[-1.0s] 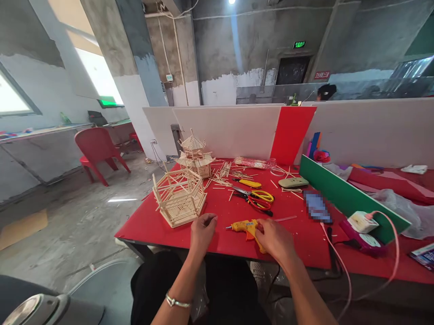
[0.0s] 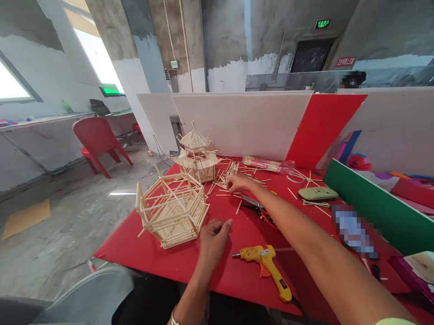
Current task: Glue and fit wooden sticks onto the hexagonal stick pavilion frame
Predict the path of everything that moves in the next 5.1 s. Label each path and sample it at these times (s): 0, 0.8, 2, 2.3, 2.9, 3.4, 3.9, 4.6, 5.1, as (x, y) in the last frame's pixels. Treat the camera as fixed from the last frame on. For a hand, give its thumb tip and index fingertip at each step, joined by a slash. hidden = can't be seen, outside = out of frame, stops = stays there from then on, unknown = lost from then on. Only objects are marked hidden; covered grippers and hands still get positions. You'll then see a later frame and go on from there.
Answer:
short wooden stick: hidden (224, 172) (157, 211) (162, 207) (165, 206) (166, 203) (166, 210) (229, 241) (234, 241)
left hand: (231, 220)/(230, 234) (231, 219)/(228, 220) (142, 220)/(140, 207) (146, 212)/(147, 208) (147, 210)/(150, 209) (145, 209)/(149, 209) (144, 219)/(148, 219) (230, 245)/(234, 245) (238, 242)/(238, 245)
right hand: (229, 195)/(228, 190) (223, 176)/(224, 175) (175, 208)/(178, 207) (177, 206)/(179, 206) (176, 207)/(183, 188) (177, 205)/(181, 188) (186, 204)/(183, 205) (243, 232)/(235, 224) (277, 214)/(267, 201)

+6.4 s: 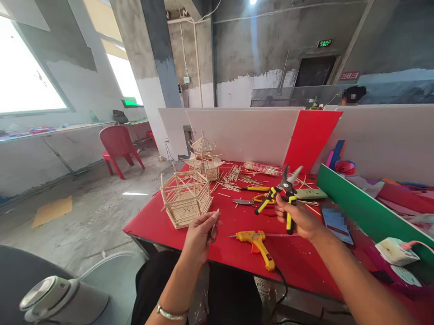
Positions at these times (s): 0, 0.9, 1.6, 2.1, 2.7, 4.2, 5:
black and yellow snips: (283, 191) (222, 267) (229, 261) (224, 259) (223, 267) (218, 286) (214, 303)
short wooden stick: (216, 213) (213, 250) (203, 244) (199, 253) (198, 271) (189, 268) (192, 270)
left hand: (220, 213)/(219, 216) (221, 256)/(221, 255) (208, 250)/(208, 246) (203, 256)/(205, 269) (203, 278)/(211, 283) (189, 268)/(187, 291) (191, 273)/(190, 288)
right hand: (272, 196)/(268, 204) (214, 298)/(202, 278) (232, 305)/(221, 262) (236, 291)/(228, 243) (231, 292)/(227, 250) outside/(213, 271) outside

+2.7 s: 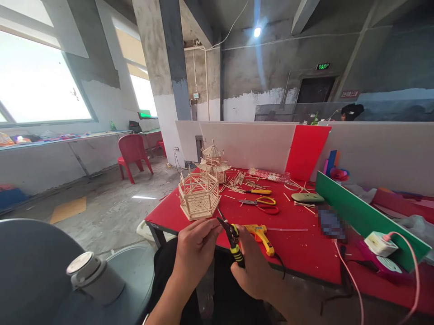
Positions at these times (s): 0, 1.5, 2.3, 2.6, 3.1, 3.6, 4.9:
black and yellow snips: (232, 238) (229, 250) (226, 257) (244, 223) (257, 209) (253, 200) (253, 200)
short wooden stick: (218, 224) (210, 228) (211, 233) (213, 219) (223, 199) (226, 197) (195, 181)
left hand: (222, 227)/(226, 232) (211, 227)/(208, 243) (211, 232)/(210, 246) (215, 221)/(217, 224) (223, 200)/(224, 201) (223, 198)/(225, 201) (189, 182)/(189, 184)
right hand: (238, 261)/(235, 226) (239, 284)/(224, 243) (229, 290)/(218, 282) (254, 246)/(249, 224) (261, 219)/(258, 207) (242, 199)/(241, 191) (201, 180)/(201, 176)

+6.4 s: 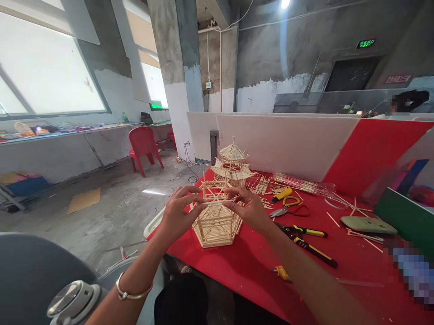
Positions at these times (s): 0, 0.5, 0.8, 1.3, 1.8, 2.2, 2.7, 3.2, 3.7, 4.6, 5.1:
black and yellow snips: (298, 236) (298, 236) (298, 236) (298, 236) (301, 234) (325, 225) (317, 317) outside outside outside outside
short wooden stick: (215, 202) (224, 200) (226, 200) (247, 218) (273, 239) (272, 245) (281, 289) outside hidden hidden hidden
left hand: (205, 203)/(204, 205) (226, 200)/(226, 200) (224, 201)/(227, 200) (235, 220)/(249, 217) (280, 244)/(274, 235) (283, 250)/(270, 243) (289, 298)/(285, 291) outside outside outside outside
right hand: (224, 203)/(223, 192) (223, 202)/(223, 192) (224, 201)/(223, 191) (250, 218)/(246, 207) (307, 255)/(304, 232) (329, 231)/(311, 238) outside/(296, 286) outside/(313, 287) outside/(306, 302) outside/(311, 313) outside

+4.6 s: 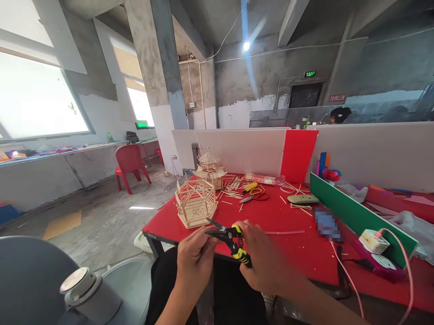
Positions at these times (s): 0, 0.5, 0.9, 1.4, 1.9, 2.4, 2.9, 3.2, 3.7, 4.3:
black and yellow snips: (233, 239) (228, 241) (227, 243) (217, 249) (216, 252) (221, 254) (218, 251) (226, 251) (223, 243) (245, 207)
left hand: (216, 235)/(221, 243) (208, 238)/(215, 242) (206, 239)/(208, 258) (194, 245)/(200, 258) (193, 247)/(198, 264) (196, 249)/(200, 269) (197, 249)/(200, 269) (200, 244)/(204, 251) (202, 244)/(205, 248) (205, 231)/(203, 244)
right hand: (247, 263)/(234, 225) (248, 262)/(229, 220) (243, 266)/(229, 227) (238, 266)/(219, 223) (239, 272)/(217, 227) (237, 272)/(221, 243) (236, 267)/(219, 228) (241, 261)/(224, 230) (239, 255)/(224, 220) (255, 222)/(249, 201)

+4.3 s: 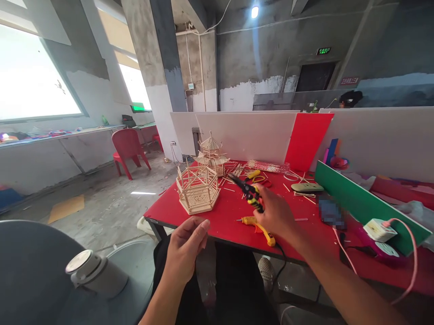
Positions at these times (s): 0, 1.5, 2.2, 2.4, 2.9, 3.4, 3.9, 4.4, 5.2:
black and yellow snips: (250, 194) (262, 192) (262, 192) (262, 192) (262, 192) (262, 192) (262, 192) (262, 192) (273, 201)
short wooden stick: hidden (198, 175) (197, 173) (197, 173) (197, 173) (197, 173) (197, 173) (199, 173) (216, 190)
left hand: (209, 220)/(207, 233) (199, 172)/(200, 172) (191, 174)/(189, 177) (190, 174)/(189, 177) (191, 175)/(190, 178) (192, 175)/(190, 178) (192, 175)/(190, 178) (197, 175)/(196, 176) (219, 192)/(221, 190)
right hand: (259, 210)/(254, 188) (201, 172)/(203, 162) (201, 172)/(202, 162) (201, 172)/(202, 162) (201, 173)/(201, 163) (201, 173)/(201, 162) (201, 173)/(201, 163) (201, 172)/(201, 162) (277, 208)/(281, 198)

